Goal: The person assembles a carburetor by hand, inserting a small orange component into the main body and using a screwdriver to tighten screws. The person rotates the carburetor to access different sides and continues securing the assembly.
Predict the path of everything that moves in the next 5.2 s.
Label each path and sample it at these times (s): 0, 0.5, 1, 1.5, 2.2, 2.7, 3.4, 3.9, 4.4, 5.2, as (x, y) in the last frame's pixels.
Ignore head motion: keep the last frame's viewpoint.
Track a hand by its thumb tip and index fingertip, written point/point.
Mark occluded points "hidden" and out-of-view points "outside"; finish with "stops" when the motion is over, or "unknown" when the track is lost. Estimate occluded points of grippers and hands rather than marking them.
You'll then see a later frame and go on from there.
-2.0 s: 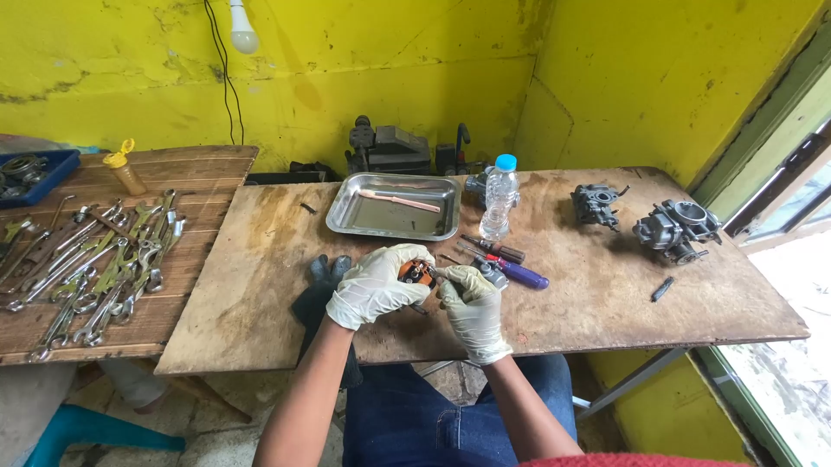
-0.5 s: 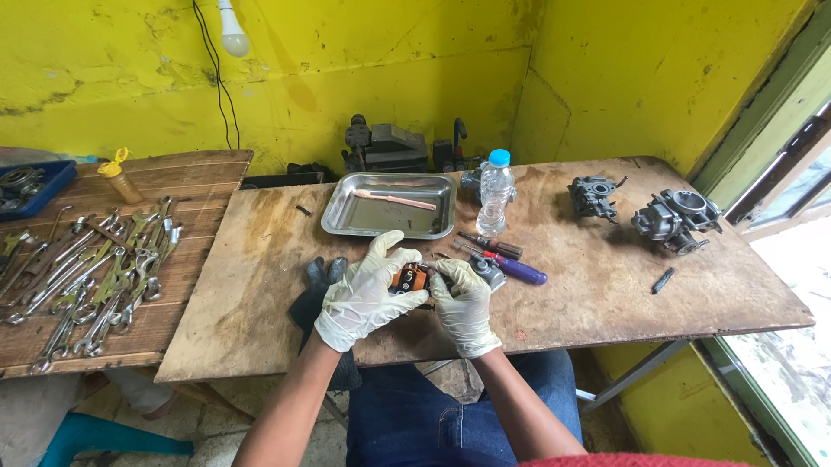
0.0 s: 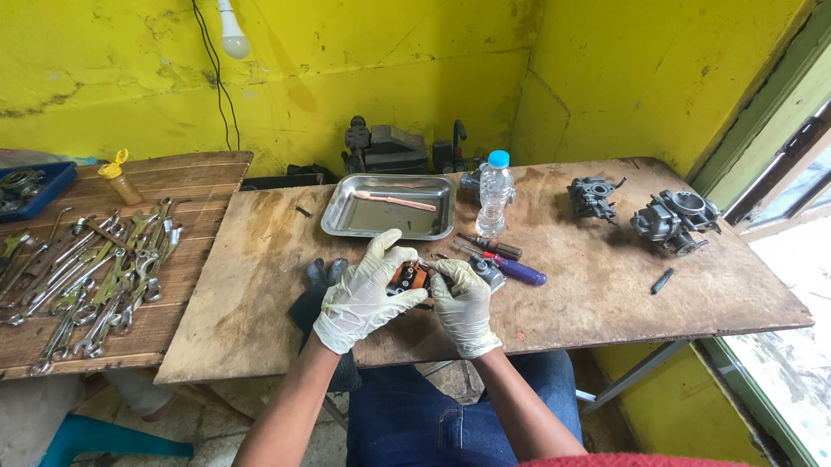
left hand: (421, 295)/(417, 253) (430, 299)/(424, 260) (425, 299)/(418, 264) (422, 290)/(416, 255) (416, 298)/(406, 260) (419, 306)/(408, 260) (421, 311)/(414, 264) (424, 314)/(416, 265) (423, 304)/(412, 258) (428, 300)/(415, 262)
right hand: (430, 268)/(431, 262) (434, 270)/(435, 264) (429, 275)/(430, 271) (431, 269)/(427, 263) (422, 269)/(418, 269) (423, 271)/(418, 267) (413, 278)/(415, 276) (416, 278)/(420, 277) (422, 270)/(421, 259) (494, 291)/(492, 262)

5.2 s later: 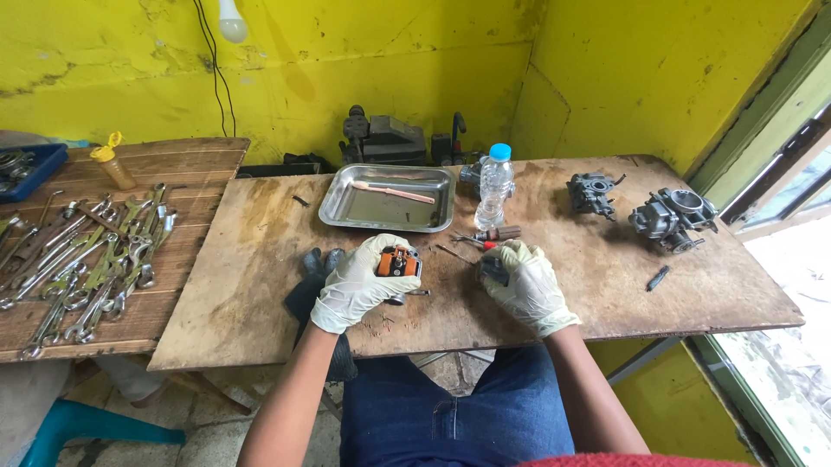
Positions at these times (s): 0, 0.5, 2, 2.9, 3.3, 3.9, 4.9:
gray metal carburetor float bowl: (492, 270) (446, 286) (436, 291) stops
screwdriver with purple and red handle: (486, 245) (486, 245) (458, 253) (433, 260) (462, 292) (420, 284) (433, 278)
left hand: (424, 294)/(412, 256) (420, 285)/(407, 249) (423, 280)/(406, 251) (422, 289)/(402, 253) (430, 290)/(412, 251) (423, 286)/(414, 248) (420, 273)/(412, 242)
right hand: (489, 287)/(488, 258) (452, 285)/(442, 266) (481, 244)/(490, 238) (465, 246)/(474, 245) (476, 263)/(478, 257) (408, 277)/(407, 250) (408, 268)/(405, 239)

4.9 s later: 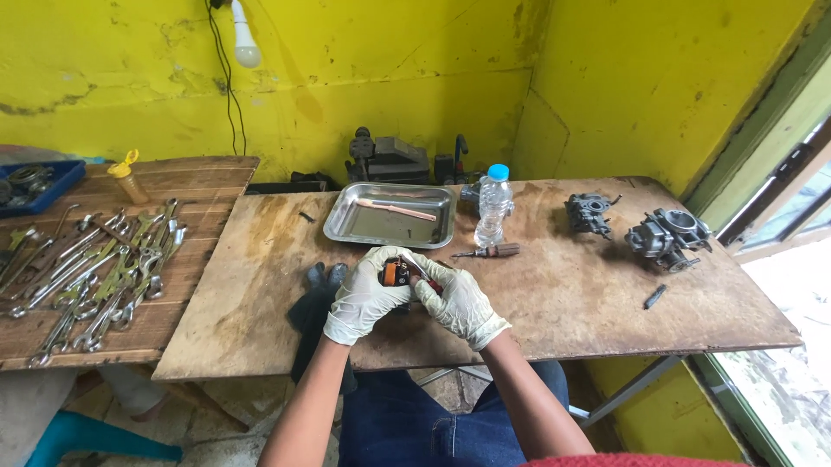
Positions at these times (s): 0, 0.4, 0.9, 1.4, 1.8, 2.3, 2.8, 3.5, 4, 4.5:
screwdriver with purple and red handle: (430, 283) (445, 286) (470, 269) (454, 262) (466, 262) (454, 266) (455, 263) (474, 259) (460, 260) (456, 263)
right hand: (409, 279)/(406, 252) (434, 276)/(416, 259) (491, 240)/(485, 235) (462, 253)/(475, 250) (472, 253)/(482, 253) (460, 261)/(472, 261) (462, 257)/(472, 257) (484, 252)/(494, 253) (467, 254)/(480, 252) (459, 256)/(472, 256)

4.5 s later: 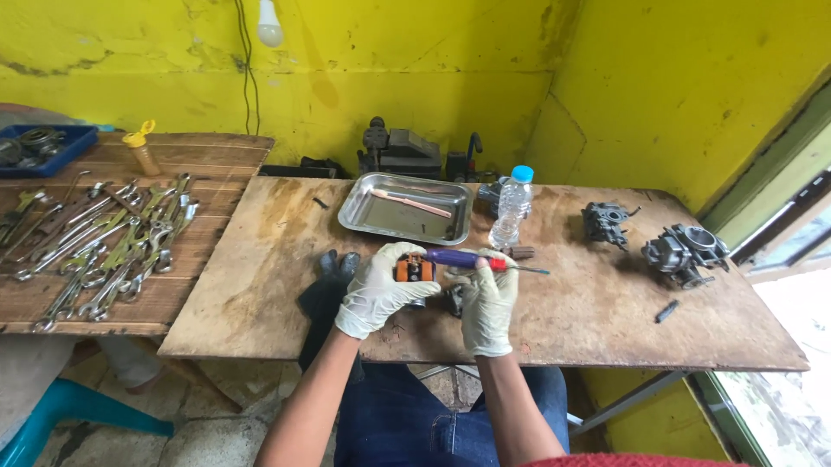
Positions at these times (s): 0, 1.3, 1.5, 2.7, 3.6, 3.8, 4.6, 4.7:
carburetor body with orange float: (414, 272) (414, 271) (415, 273) (430, 259) (426, 261) (426, 265) stops
screwdriver with purple and red handle: (475, 261) (472, 259) (496, 256) (461, 238) (465, 230) (464, 230) (461, 245) (461, 244)
left hand: (441, 292)/(425, 253) (439, 292)/(424, 252) (441, 294)/(425, 254) (446, 283)/(451, 233) (437, 292)/(447, 248) (434, 295)/(446, 250) stops
right hand: (479, 254)/(492, 255) (482, 249)/(493, 250) (503, 243)/(516, 241) (447, 258)/(444, 244) (441, 258)/(441, 250) (437, 258)/(438, 253) stops

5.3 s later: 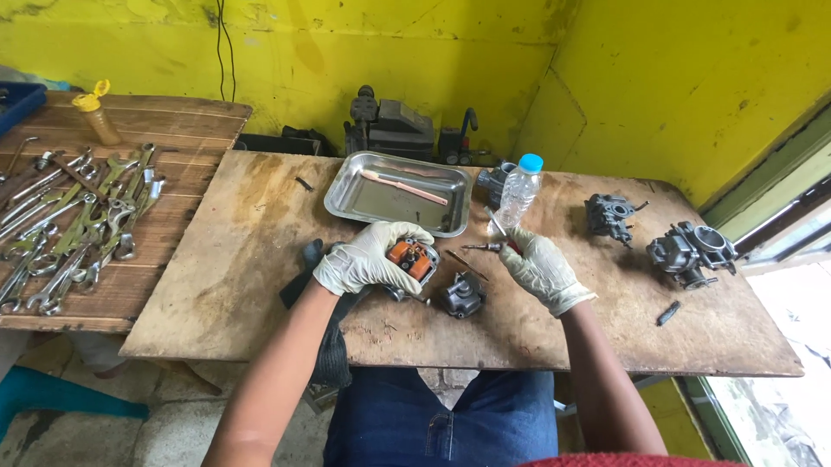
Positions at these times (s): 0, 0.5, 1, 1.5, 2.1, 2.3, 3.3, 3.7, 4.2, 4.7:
gray metal carburetor float bowl: (464, 296) (464, 296) (464, 296) (464, 296) (456, 296) (458, 296) (456, 235) (420, 251) (416, 256) (424, 247)
screwdriver with purple and red handle: (513, 245) (506, 272) (496, 298) stops
left hand: (421, 303)/(432, 248) (417, 309)/(432, 248) (415, 307)/(428, 247) (412, 303)/(425, 245) (411, 304)/(425, 241) (412, 301)/(426, 235) (423, 296)/(428, 225) (438, 291)/(441, 240) (438, 290)/(448, 233) (430, 291)/(438, 246)
right hand: (491, 252)/(495, 244) (494, 282)/(495, 258) (508, 261)/(507, 244) (494, 285)/(496, 255) (481, 323)/(437, 276) (467, 320)/(447, 278) (444, 249)/(455, 219) (415, 278)/(422, 214) (405, 276)/(414, 213) (418, 267)/(429, 210)

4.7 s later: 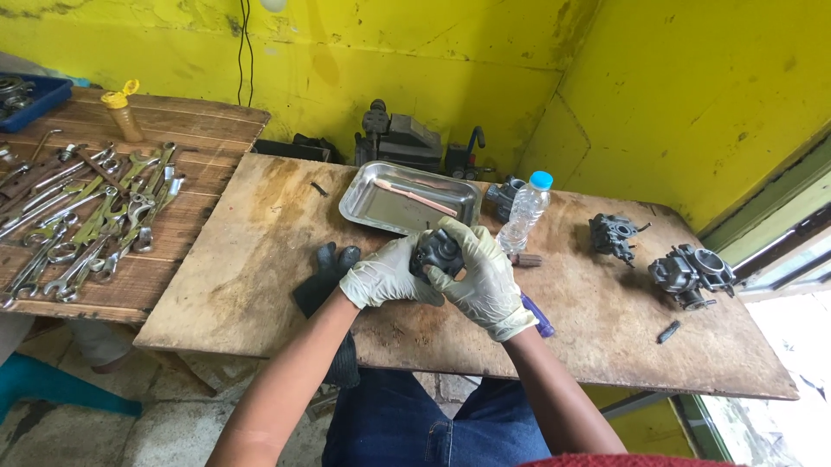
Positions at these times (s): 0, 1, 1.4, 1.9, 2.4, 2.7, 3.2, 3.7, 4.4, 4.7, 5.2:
gray metal carburetor float bowl: (440, 253) (455, 232) (495, 224) (491, 240) (480, 240) (457, 242) (443, 247) (445, 250) (449, 257) (446, 259) (436, 265)
left hand: (443, 296)/(452, 253) (439, 298)/(445, 251) (446, 303)/(448, 237) (446, 301)/(449, 239) (450, 246)/(453, 242) (453, 298)/(452, 252) (458, 290)/(457, 242) (462, 297)/(462, 246) (456, 304)/(452, 240) (453, 305)/(454, 240) (433, 307)/(449, 238)
right hand: (431, 273)/(444, 218) (449, 251)/(458, 206) (526, 217)/(505, 207) (506, 255)/(498, 233) (466, 243)/(485, 219) (436, 243)/(462, 233) (445, 260)/(454, 236) (449, 264)/(461, 237) (453, 266)/(459, 241) (470, 253)/(460, 233) (445, 295)/(450, 242)

